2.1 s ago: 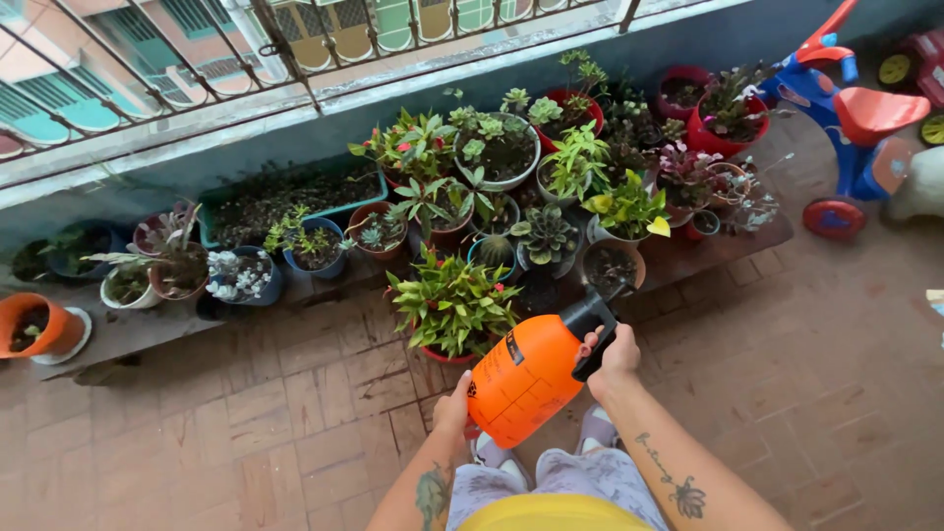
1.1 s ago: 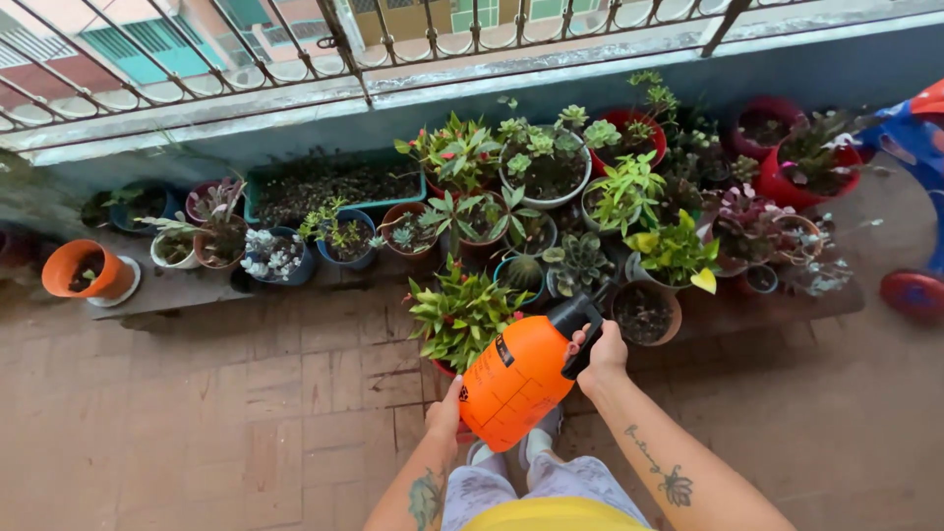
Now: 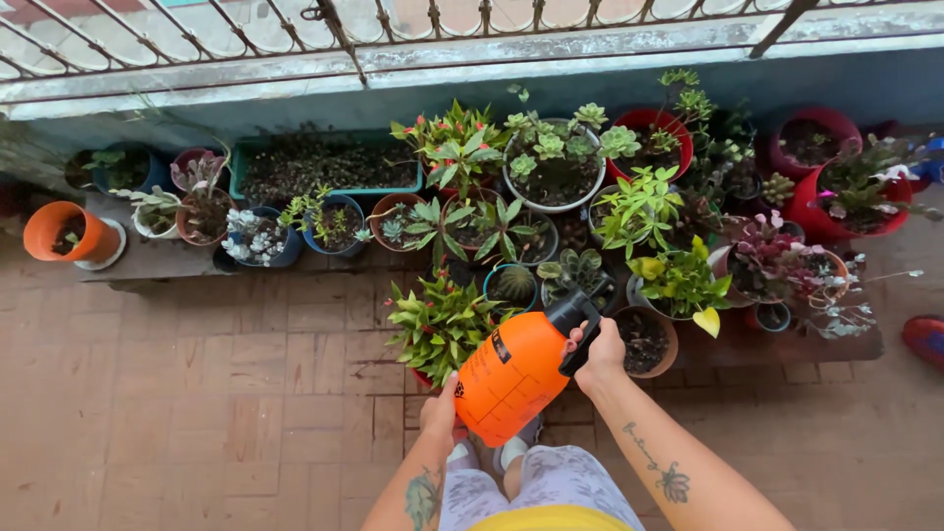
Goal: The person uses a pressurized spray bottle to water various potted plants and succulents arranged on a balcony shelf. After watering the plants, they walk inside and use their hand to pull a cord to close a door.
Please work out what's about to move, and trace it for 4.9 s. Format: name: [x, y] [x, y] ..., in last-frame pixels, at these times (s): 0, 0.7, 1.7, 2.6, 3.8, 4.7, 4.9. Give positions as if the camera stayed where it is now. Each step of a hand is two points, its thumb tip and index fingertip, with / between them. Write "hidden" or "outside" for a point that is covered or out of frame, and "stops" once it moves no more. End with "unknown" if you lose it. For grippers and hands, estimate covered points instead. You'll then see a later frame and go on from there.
orange pressure spray bottle: [518, 375] [527, 365] [347, 355] [366, 347] [260, 217] [297, 192] [287, 203]
left hand: [454, 373]/[451, 401] [467, 354]/[463, 379] [302, 345]/[314, 374] [317, 345]/[329, 362] [229, 206]/[243, 229] [264, 172]/[277, 199] [257, 187]/[267, 213]
right hand: [593, 323]/[586, 326] [611, 331]/[603, 332] [414, 320]/[397, 325] [436, 301]/[417, 311] [316, 186]/[299, 184] [361, 175]/[347, 175] [351, 182]/[334, 181]

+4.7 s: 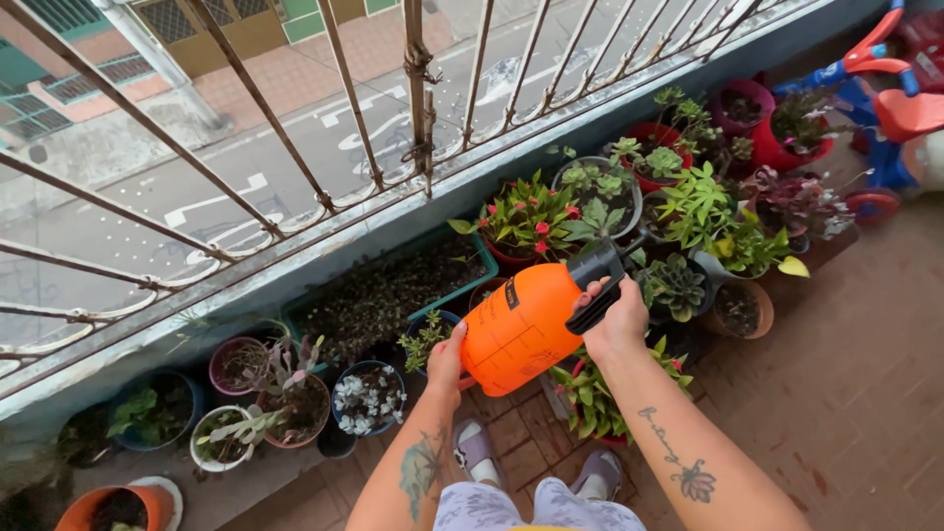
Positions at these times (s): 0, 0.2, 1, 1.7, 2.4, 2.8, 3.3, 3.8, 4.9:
orange pressure spray bottle: [528, 324] [512, 340] [477, 383] [553, 454] outside outside outside outside outside
left hand: [465, 323]/[464, 342] [453, 341]/[451, 362] [416, 394]/[421, 418] [497, 437]/[473, 457] [577, 523]/[534, 525] outside outside outside outside
right hand: [623, 279]/[606, 285] [600, 289]/[584, 296] [546, 316]/[532, 326] [650, 431]/[638, 434] outside outside outside outside outside

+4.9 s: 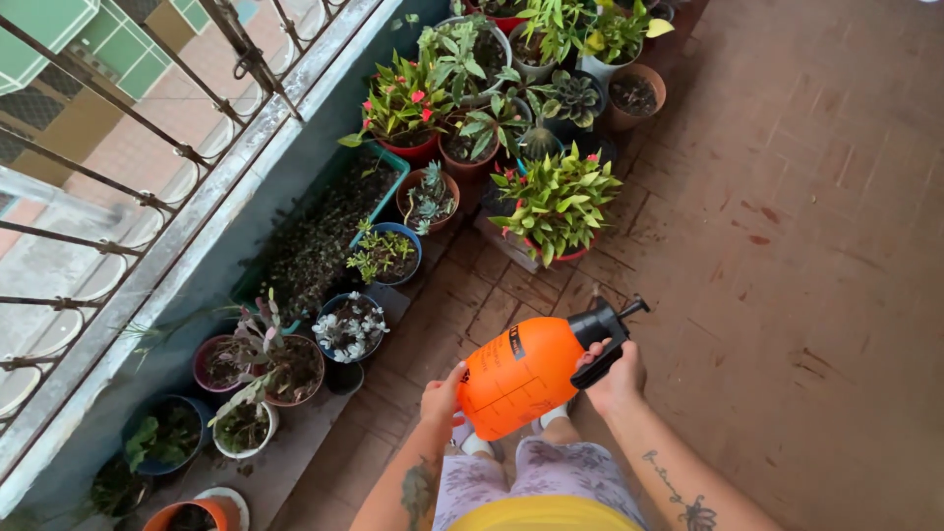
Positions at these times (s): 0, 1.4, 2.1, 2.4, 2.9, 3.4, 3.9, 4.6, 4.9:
orange pressure spray bottle: [527, 375] [431, 372] [450, 379] [452, 395] [453, 410] [407, 428] [338, 435] [344, 383] [371, 348]
left hand: [470, 363]/[455, 387] [376, 396]/[386, 420] [397, 415]/[413, 438] [406, 437]/[422, 454] [411, 458]/[434, 468] [369, 478]/[393, 489] [296, 481]/[321, 497] [299, 417]/[320, 436] [325, 382]/[341, 402]
right hand: [619, 341]/[607, 343] [486, 301]/[480, 308] [488, 292]/[482, 303] [478, 303]/[473, 318] [464, 315]/[461, 328] [414, 328]/[412, 344] [355, 342]/[350, 358] [379, 293]/[370, 308] [408, 257]/[400, 271]

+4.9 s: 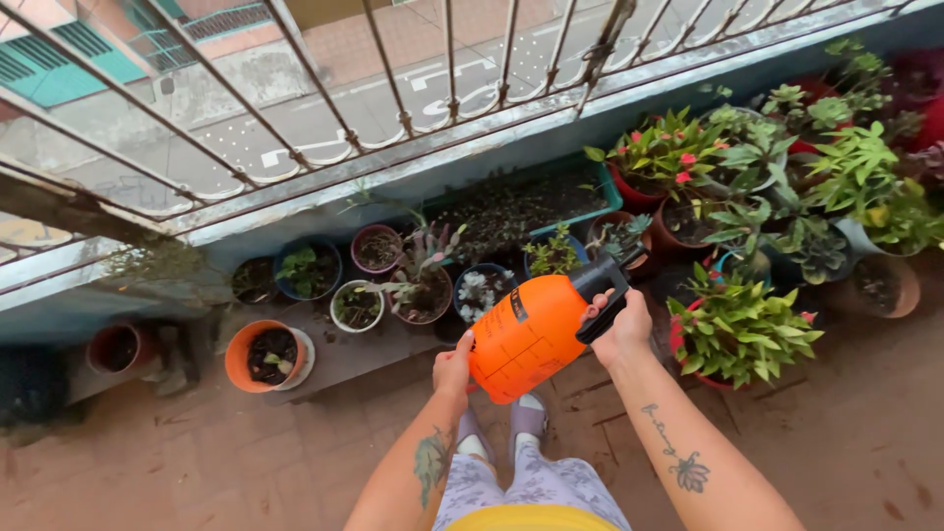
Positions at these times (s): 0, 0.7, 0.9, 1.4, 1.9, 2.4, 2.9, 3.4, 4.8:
orange pressure spray bottle: [534, 335] [575, 329] [551, 339] [457, 375] [381, 403] [351, 422] [331, 444] [329, 458] [431, 456]
left hand: [478, 332]/[469, 354] [517, 330]/[507, 355] [492, 343]/[487, 370] [404, 385]/[405, 404] [326, 402]/[331, 424] [293, 425]/[302, 451] [272, 450]/[286, 476] [273, 468]/[292, 491] [373, 454]/[375, 479]
right hand: [624, 290]/[611, 296] [669, 276]/[655, 281] [635, 279]/[623, 287] [528, 312]/[516, 321] [455, 349]/[442, 358] [425, 363]/[411, 374] [397, 380]/[382, 392] [386, 395]/[376, 404] [503, 409]/[496, 414]

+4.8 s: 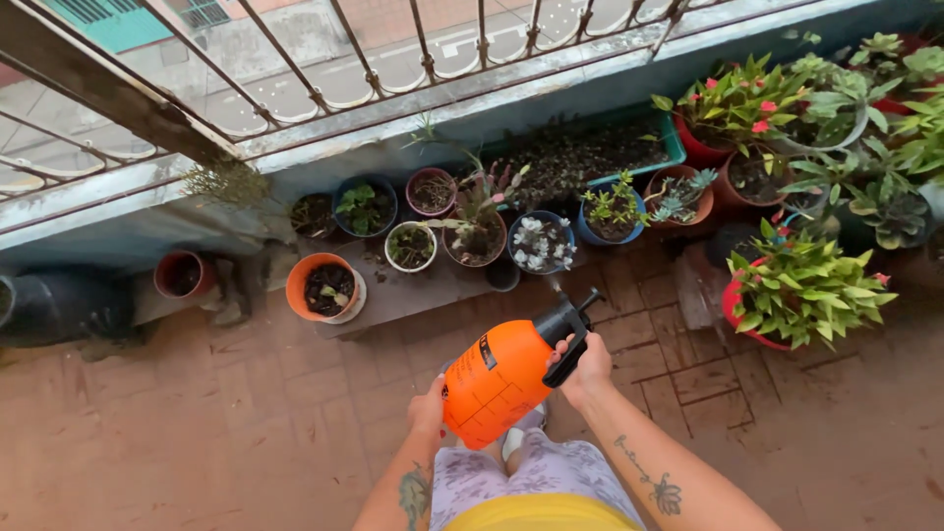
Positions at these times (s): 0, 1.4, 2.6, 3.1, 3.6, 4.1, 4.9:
orange pressure spray bottle: [501, 379] [528, 402] [499, 408] [498, 408] [482, 368] [409, 310] [366, 252]
left hand: [442, 375]/[440, 401] [467, 396]/[466, 418] [447, 418]/[466, 423] [452, 418]/[474, 429] [438, 383]/[456, 392] [371, 324]/[387, 345] [321, 264]/[331, 292]
right hand: [579, 336]/[572, 340] [611, 361]/[604, 365] [547, 352]/[536, 374] [531, 351]/[522, 372] [518, 304]/[506, 332] [446, 238]/[430, 259] [414, 184]/[398, 195]

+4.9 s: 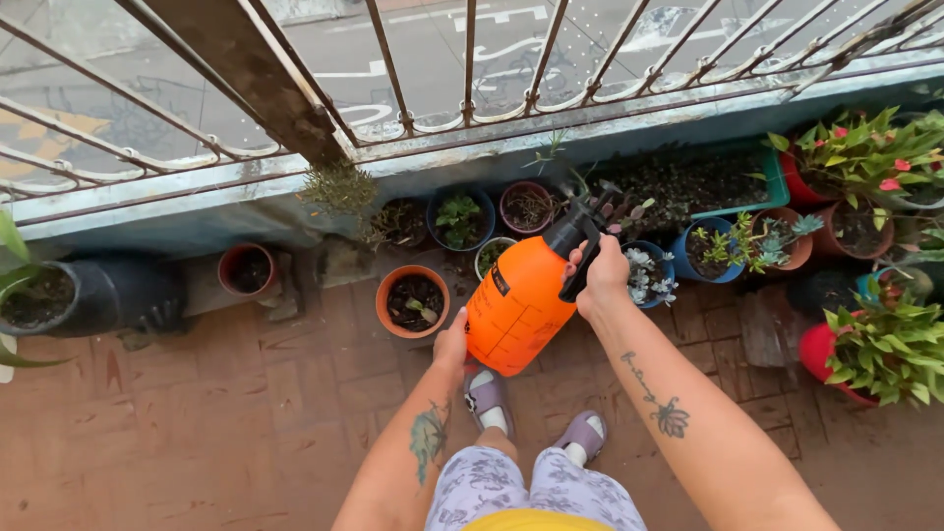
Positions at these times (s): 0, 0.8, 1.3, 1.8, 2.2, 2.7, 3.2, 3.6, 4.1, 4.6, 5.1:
orange pressure spray bottle: [525, 301] [532, 298] [550, 302] [545, 323] [518, 338] [499, 356] [508, 375] [510, 376] [508, 393] [485, 425] [438, 456]
left hand: [468, 306]/[460, 330] [481, 294]/[462, 322] [504, 293]/[478, 320] [498, 314]/[472, 340] [467, 334]/[445, 362] [437, 363]/[433, 393] [452, 390]/[458, 411] [457, 398]/[464, 417] [454, 413]/[454, 441] [431, 425]/[415, 444] [380, 442]/[362, 460]
right hand: [600, 239]/[583, 249] [616, 242]/[598, 249] [641, 258]/[624, 260] [633, 280]/[617, 283] [599, 288]/[583, 293] [566, 291]/[552, 303] [560, 297]/[548, 312] [555, 293]/[543, 307] [554, 311]/[544, 325] [564, 367]/[550, 377] [521, 418]/[506, 426]

